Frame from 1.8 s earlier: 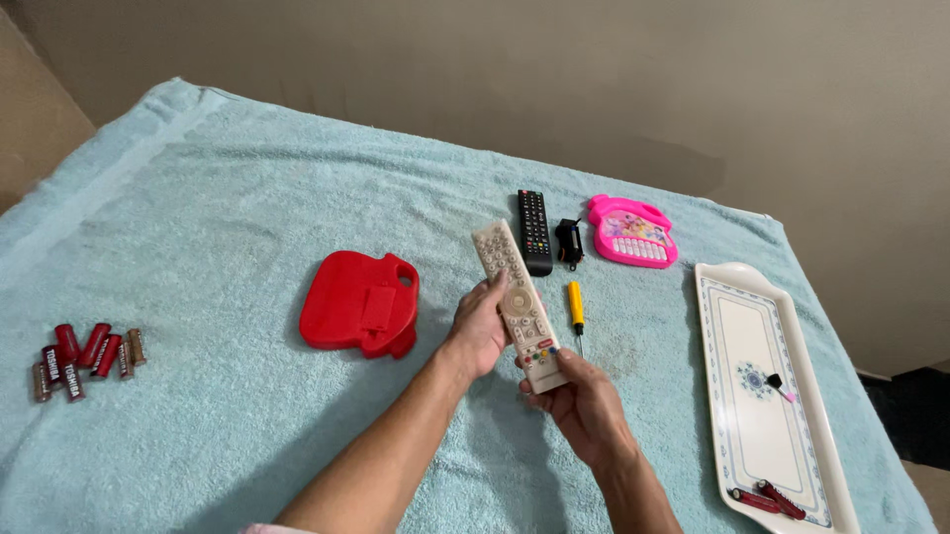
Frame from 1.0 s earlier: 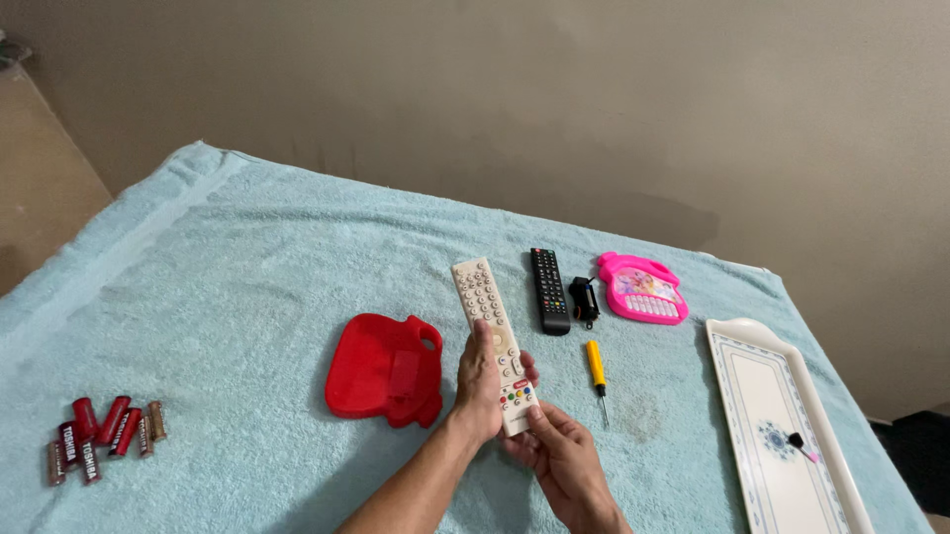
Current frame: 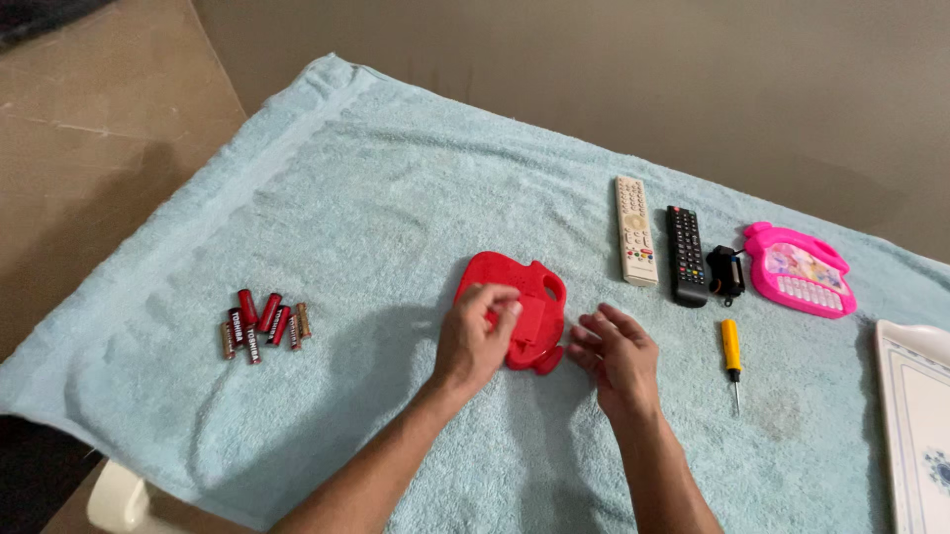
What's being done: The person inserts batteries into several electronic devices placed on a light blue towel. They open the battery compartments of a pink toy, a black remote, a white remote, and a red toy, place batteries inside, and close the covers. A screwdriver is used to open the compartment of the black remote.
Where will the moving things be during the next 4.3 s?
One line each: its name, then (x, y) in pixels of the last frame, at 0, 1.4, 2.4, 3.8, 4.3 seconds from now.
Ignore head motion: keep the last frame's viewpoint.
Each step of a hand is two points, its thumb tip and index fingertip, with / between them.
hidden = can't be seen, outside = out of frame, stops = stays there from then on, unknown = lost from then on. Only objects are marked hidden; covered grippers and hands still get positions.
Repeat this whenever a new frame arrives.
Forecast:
red toy piano: (511, 309) (788, 475) (779, 476) (759, 405) (761, 403)
red battery cover: (528, 319) (837, 505) (877, 491) hidden (892, 498)
red Toshiba battery: outside outside outside (795, 432) hidden
left hand: (514, 306)/(513, 298) (729, 461)/(711, 406) (731, 462)/(705, 405) (713, 387)/(698, 352) (717, 391)/(697, 351)
right hand: (599, 317)/(598, 308) (792, 523)/(810, 450) (862, 493)/(868, 464) (795, 420)/(801, 410) (775, 420)/(778, 403)

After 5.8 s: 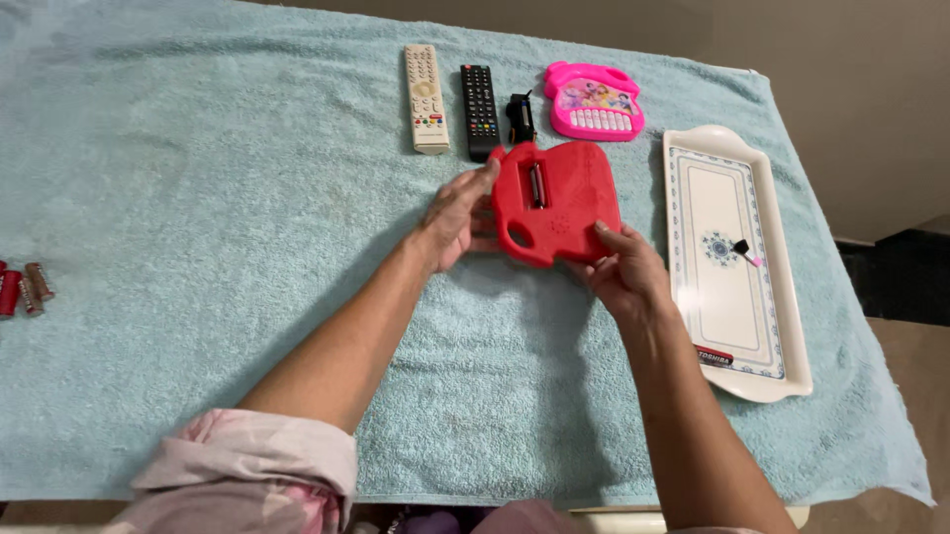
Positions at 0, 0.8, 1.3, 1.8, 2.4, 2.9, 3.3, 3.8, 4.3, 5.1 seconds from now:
red toy piano: (555, 202) (559, 218) (540, 215) (543, 219) (546, 219) (539, 218) (551, 222) (545, 227) (521, 235) (521, 235)
red Toshiba battery: (537, 184) (547, 198) (526, 196) (529, 202) (532, 201) (534, 199) (535, 199) (527, 206) (512, 212) (511, 214)
red Toshiba battery: (712, 356) (714, 303) (568, 203) (543, 172) (535, 182) (528, 190) (523, 196) (519, 202) (508, 208) (503, 212)
left hand: (498, 168)/(505, 173) (532, 234)/(525, 205) (517, 232)/(507, 197) (519, 235)/(508, 201) (521, 235)/(510, 201) (517, 234)/(509, 202) (527, 209)/(517, 196) (521, 200)/(498, 190) (500, 208)/(482, 216) (496, 227)/(487, 213)
right hand: (602, 222)/(599, 219) (697, 310)/(702, 294) (573, 193)/(586, 179) (544, 178)/(559, 165) (521, 191)/(531, 176) (523, 209)/(526, 177) (538, 212)/(602, 158) (533, 220)/(600, 164) (628, 279)/(642, 262) (636, 240)/(642, 217)

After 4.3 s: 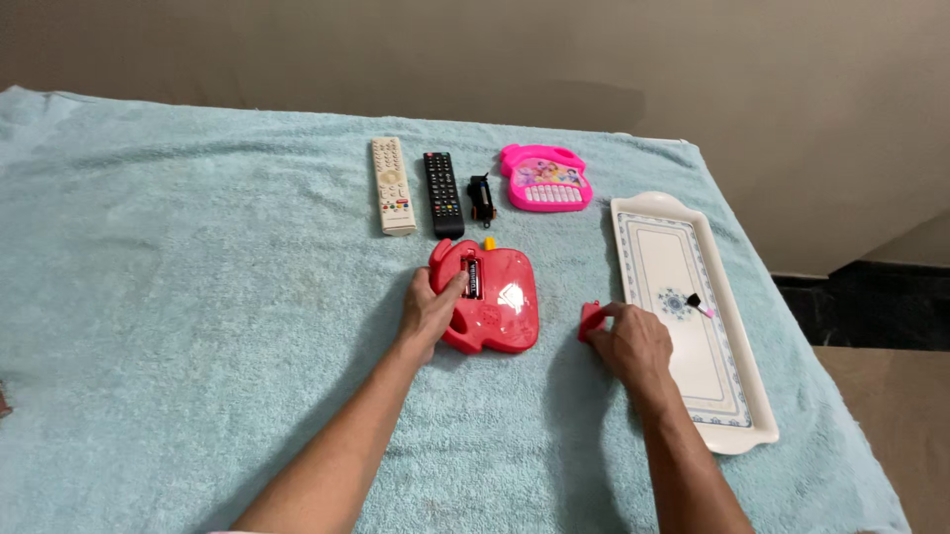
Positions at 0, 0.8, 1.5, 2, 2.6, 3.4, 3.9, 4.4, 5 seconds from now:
red toy piano: (485, 297) (485, 297) (483, 322) (485, 313) (484, 287) (484, 289) (487, 290) (493, 312) (489, 312)
red battery cover: (591, 320) (584, 303) (509, 304) (514, 302) (497, 305) (488, 315) (490, 314) (512, 292) (500, 283)
red Toshiba battery: (473, 277) (474, 278) (466, 313) (477, 325) hidden hidden hidden (488, 326) (476, 296)
red Toshiba battery: (466, 276) (466, 279) (460, 317) (476, 333) hidden hidden hidden (490, 335) (467, 296)
left hand: (463, 273)/(447, 281) (460, 292)/(452, 278) (440, 263)/(451, 285) (460, 316)/(463, 306) (465, 299)/(480, 295) (466, 303)/(479, 296) (468, 305)/(478, 294) (474, 305)/(474, 296) (471, 315)/(454, 263)
right hand: (591, 332)/(602, 313) (592, 294)/(597, 272) (535, 291)/(537, 278) (541, 287)/(544, 278) (520, 293)/(527, 279) (511, 299)/(516, 287) (514, 299)/(520, 287) (534, 284)/(540, 270) (528, 280)/(531, 258)

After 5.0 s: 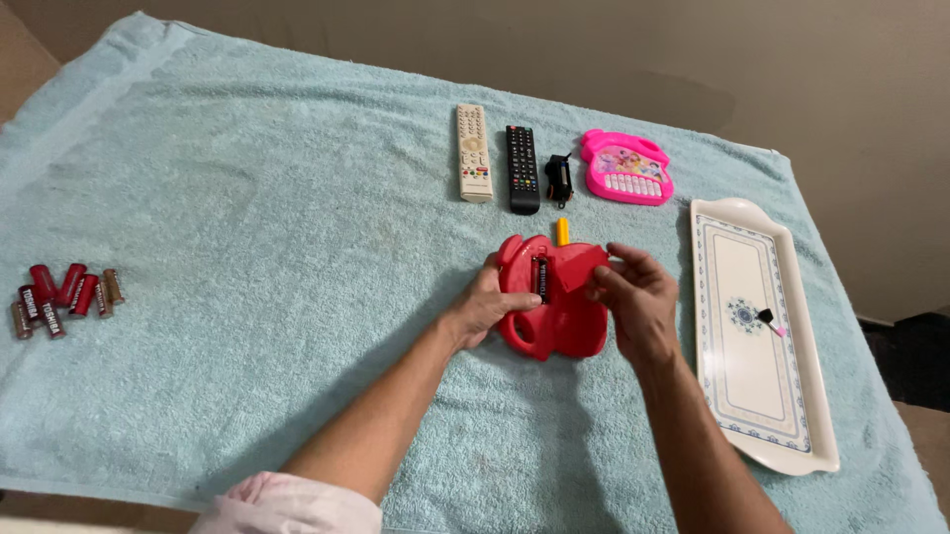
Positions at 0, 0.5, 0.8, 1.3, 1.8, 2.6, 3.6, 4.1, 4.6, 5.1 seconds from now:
red toy piano: (554, 297) (554, 306) (552, 306) (551, 318) (561, 323) (459, 283) (400, 201) (410, 173) stops
red battery cover: (580, 268) (550, 274) (550, 281) (550, 295) (555, 295) hidden hidden hidden hidden hidden
yellow screwdriver: (563, 234) (563, 234) (563, 234) (563, 234) (563, 234) (563, 234) (563, 234) (563, 234) (564, 244) (733, 333)
left hand: (538, 296)/(525, 244) (528, 255)/(533, 256) (528, 255)/(537, 257) (540, 277)/(529, 267) (552, 295)/(543, 262) (451, 252)/(495, 251) (393, 223)/(390, 212) (416, 197)/(426, 213) (472, 262)/(470, 270) (612, 333)/(605, 332)
right hand: (600, 271)/(605, 250) (566, 268)/(562, 247) (564, 277)/(563, 260) (559, 286)/(557, 266) (571, 281)/(584, 270) (498, 264)/(525, 225) (480, 219)/(481, 220) (445, 206)/(446, 195) (564, 259)/(576, 244) (719, 347)/(737, 322)

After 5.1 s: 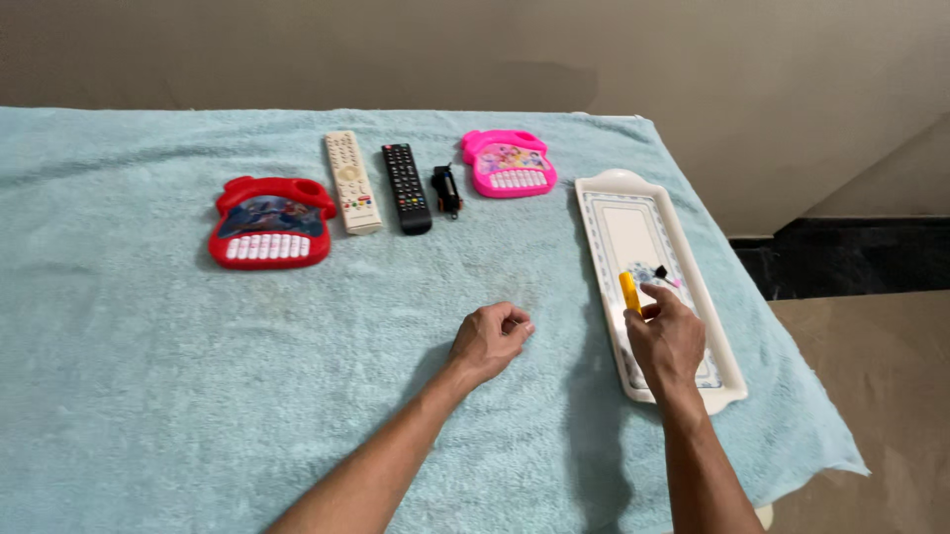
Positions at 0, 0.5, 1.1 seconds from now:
yellow screwdriver: (632, 300) (689, 330) (674, 352)
left hand: (529, 325)/(525, 325) (550, 331)/(547, 328) (522, 389)/(513, 368)
right hand: (630, 313)/(641, 284) (662, 336)/(682, 314) (552, 409)/(557, 382)

